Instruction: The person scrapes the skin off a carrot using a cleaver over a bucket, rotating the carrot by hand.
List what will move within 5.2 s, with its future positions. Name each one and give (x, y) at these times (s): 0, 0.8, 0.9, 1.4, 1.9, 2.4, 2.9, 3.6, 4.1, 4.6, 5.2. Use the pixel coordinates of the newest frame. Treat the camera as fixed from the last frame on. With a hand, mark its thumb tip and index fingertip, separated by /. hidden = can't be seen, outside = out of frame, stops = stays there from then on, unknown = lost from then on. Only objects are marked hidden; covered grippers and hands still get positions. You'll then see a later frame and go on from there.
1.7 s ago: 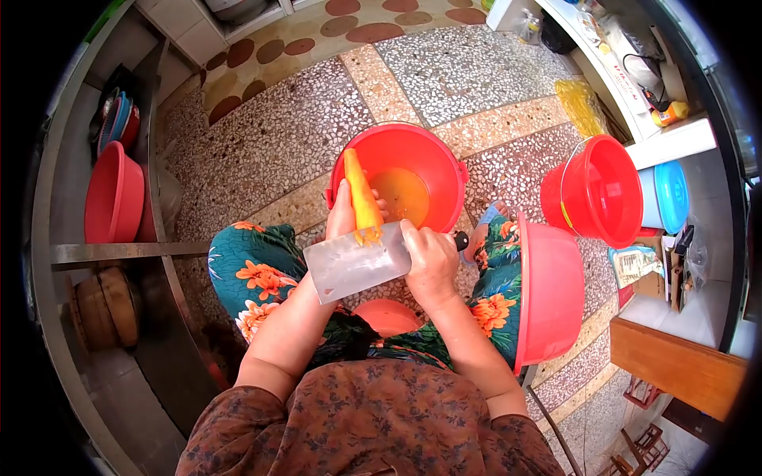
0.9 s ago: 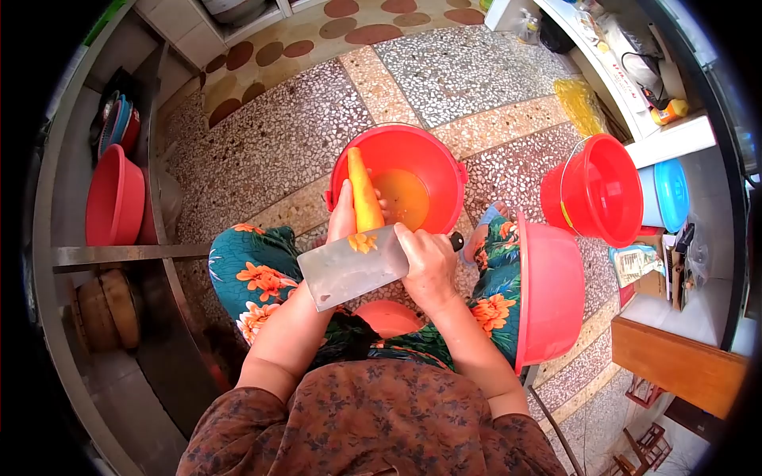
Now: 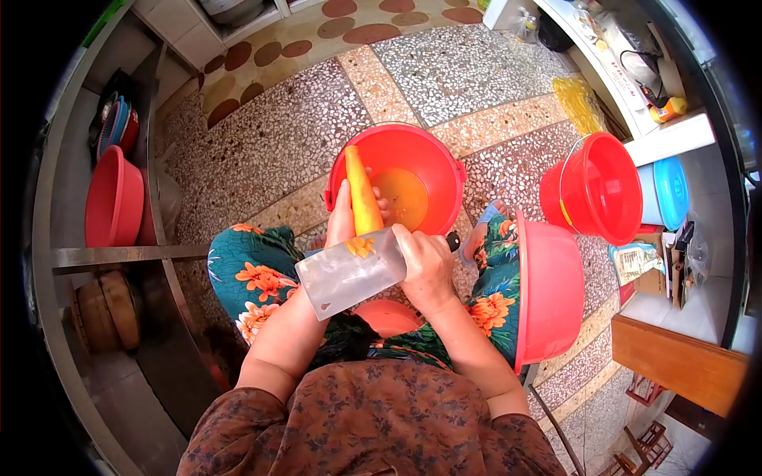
steel cleaver with black handle: (354, 273) (352, 271) (352, 272) (359, 262) (356, 266) (358, 263) (363, 257) (389, 220) (357, 267) (358, 264) (359, 260)
left hand: (343, 179)/(366, 170) (348, 178)/(373, 171) (349, 178)/(373, 171) (348, 182)/(374, 175) (353, 180)/(376, 173) (355, 182)/(377, 176) (352, 183)/(378, 180) (353, 187)/(377, 188) (354, 181)/(379, 174) (354, 183)/(379, 175) (357, 184)/(385, 177)
right hand: (403, 249)/(396, 226) (405, 250)/(395, 227) (406, 250)/(396, 227) (409, 242)/(403, 221) (412, 249)/(401, 225) (410, 247)/(401, 224) (413, 239)/(407, 219) (433, 232)/(429, 209) (407, 249)/(400, 225) unknown

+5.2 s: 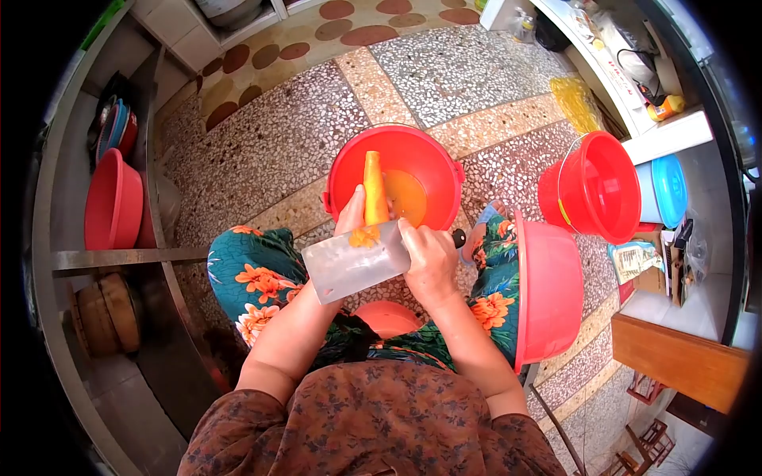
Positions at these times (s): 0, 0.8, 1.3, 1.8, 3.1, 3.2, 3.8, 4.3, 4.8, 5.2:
steel cleaver with black handle: (358, 261) (372, 242) (354, 268) (356, 264) (353, 266) (353, 268) (361, 254) (363, 251) (359, 258) (365, 250)
left hand: (356, 185)/(383, 178) (361, 195)/(387, 188) (362, 189)/(385, 183) (361, 187)/(386, 193) (362, 192)/(384, 193) (362, 191)/(385, 193) (360, 198)/(381, 197) (362, 196)/(382, 197) (364, 197)/(390, 197) (362, 200)/(389, 191)
right hand: (409, 244)/(401, 221) (419, 233)/(413, 211) (405, 249)/(399, 226) (407, 247)/(400, 224) (405, 247)/(397, 225) (404, 248)/(398, 225) (412, 239)/(405, 217) (413, 241)/(406, 215) (413, 244)/(404, 219) (414, 235)/(409, 214)

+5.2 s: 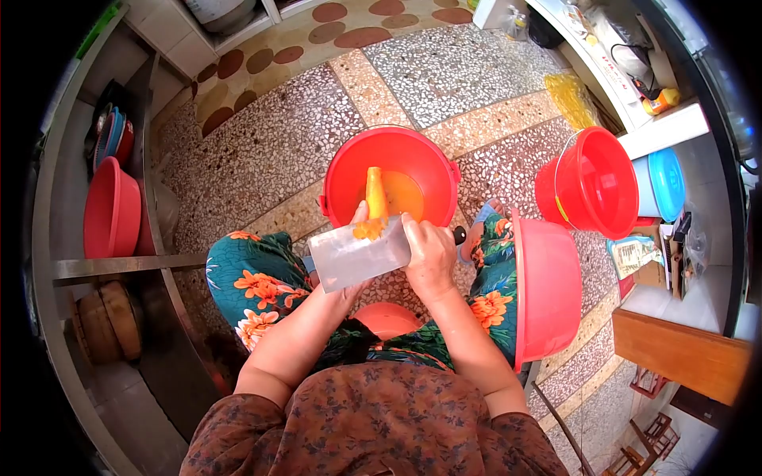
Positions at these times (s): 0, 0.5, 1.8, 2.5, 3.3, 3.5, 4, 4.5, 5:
orange carrot: (377, 211) (378, 212) (380, 223) (378, 213) (383, 237) (379, 220) (377, 214) stops
steel cleaver with black handle: (362, 252) (357, 260) (396, 207) (353, 261) (388, 215) (401, 204) (354, 262) (359, 255) (365, 246)
right hand: (410, 237)/(405, 216) (407, 244)/(399, 221) (423, 234)/(423, 210) (407, 246)/(397, 223) (422, 230)/(421, 210) (418, 235)/(422, 214) (405, 248)/(397, 225) (408, 241)/(402, 218) (412, 236)/(408, 214)

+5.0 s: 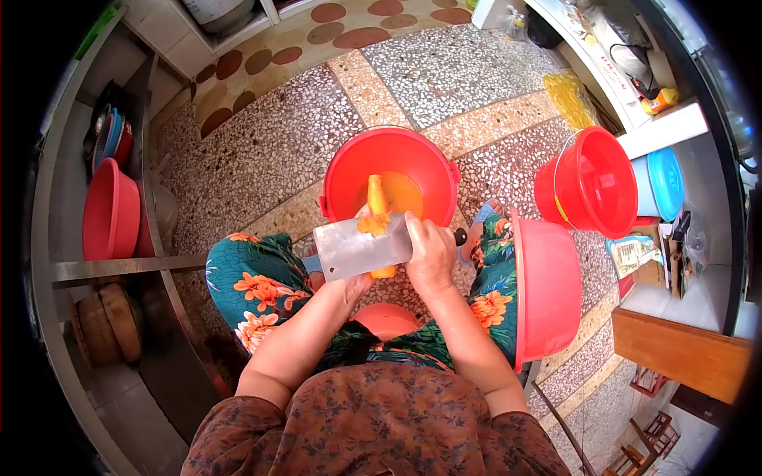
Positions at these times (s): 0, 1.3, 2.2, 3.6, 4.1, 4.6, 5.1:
orange carrot: (379, 212) (379, 213) (378, 209) (384, 212) (388, 234) (386, 228) (389, 240)
steel cleaver with black handle: (366, 246) (360, 254) (366, 245) (364, 251) (376, 229) (363, 251) (375, 230)
left hand: (360, 210)/(377, 202) (361, 197)/(383, 192) (360, 199)/(380, 193) (370, 210)/(385, 211) (383, 224)/(391, 218) (362, 215)/(379, 213) (381, 224)/(391, 221)

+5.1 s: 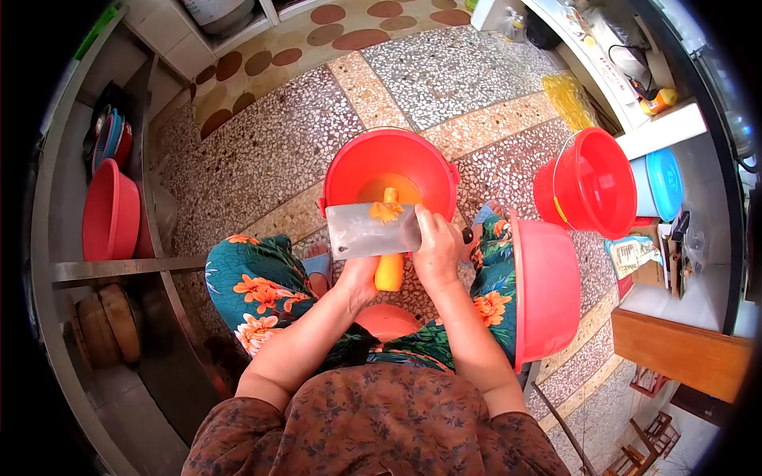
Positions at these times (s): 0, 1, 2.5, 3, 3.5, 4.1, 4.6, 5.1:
orange carrot: (389, 240) (384, 240) (373, 259) (347, 229) (369, 217) (374, 176) (363, 189) (370, 209)
steel cleaver with black handle: (375, 231) (367, 243) (372, 228) (383, 231) (382, 254) (379, 257) (425, 206) (420, 212)
left hand: (381, 224)/(391, 221) (369, 226)/(383, 222) (365, 230)/(384, 239) (339, 204)/(356, 206) (378, 258)/(390, 201) (396, 196)/(382, 162) (364, 156)/(382, 170) (357, 187)/(381, 184)

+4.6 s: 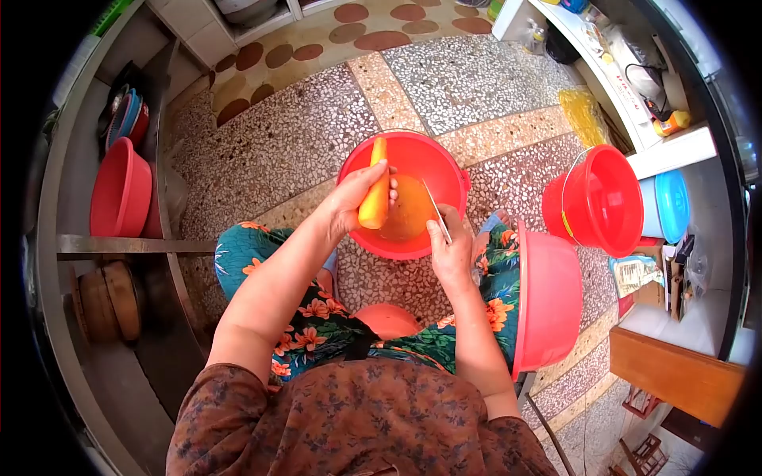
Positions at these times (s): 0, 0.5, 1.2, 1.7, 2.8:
orange carrot: (376, 188) (382, 208) (384, 224) (392, 232) (395, 234)
steel cleaver with black handle: (436, 209) (431, 215) (389, 228) (369, 243) (374, 238)
left hand: (380, 156)/(396, 171) (370, 186)/(395, 185) (376, 203)/(390, 188) (373, 204)/(392, 186) (377, 208)/(388, 192)
right hand: (428, 221)/(432, 209) (428, 232)/(434, 217) stops

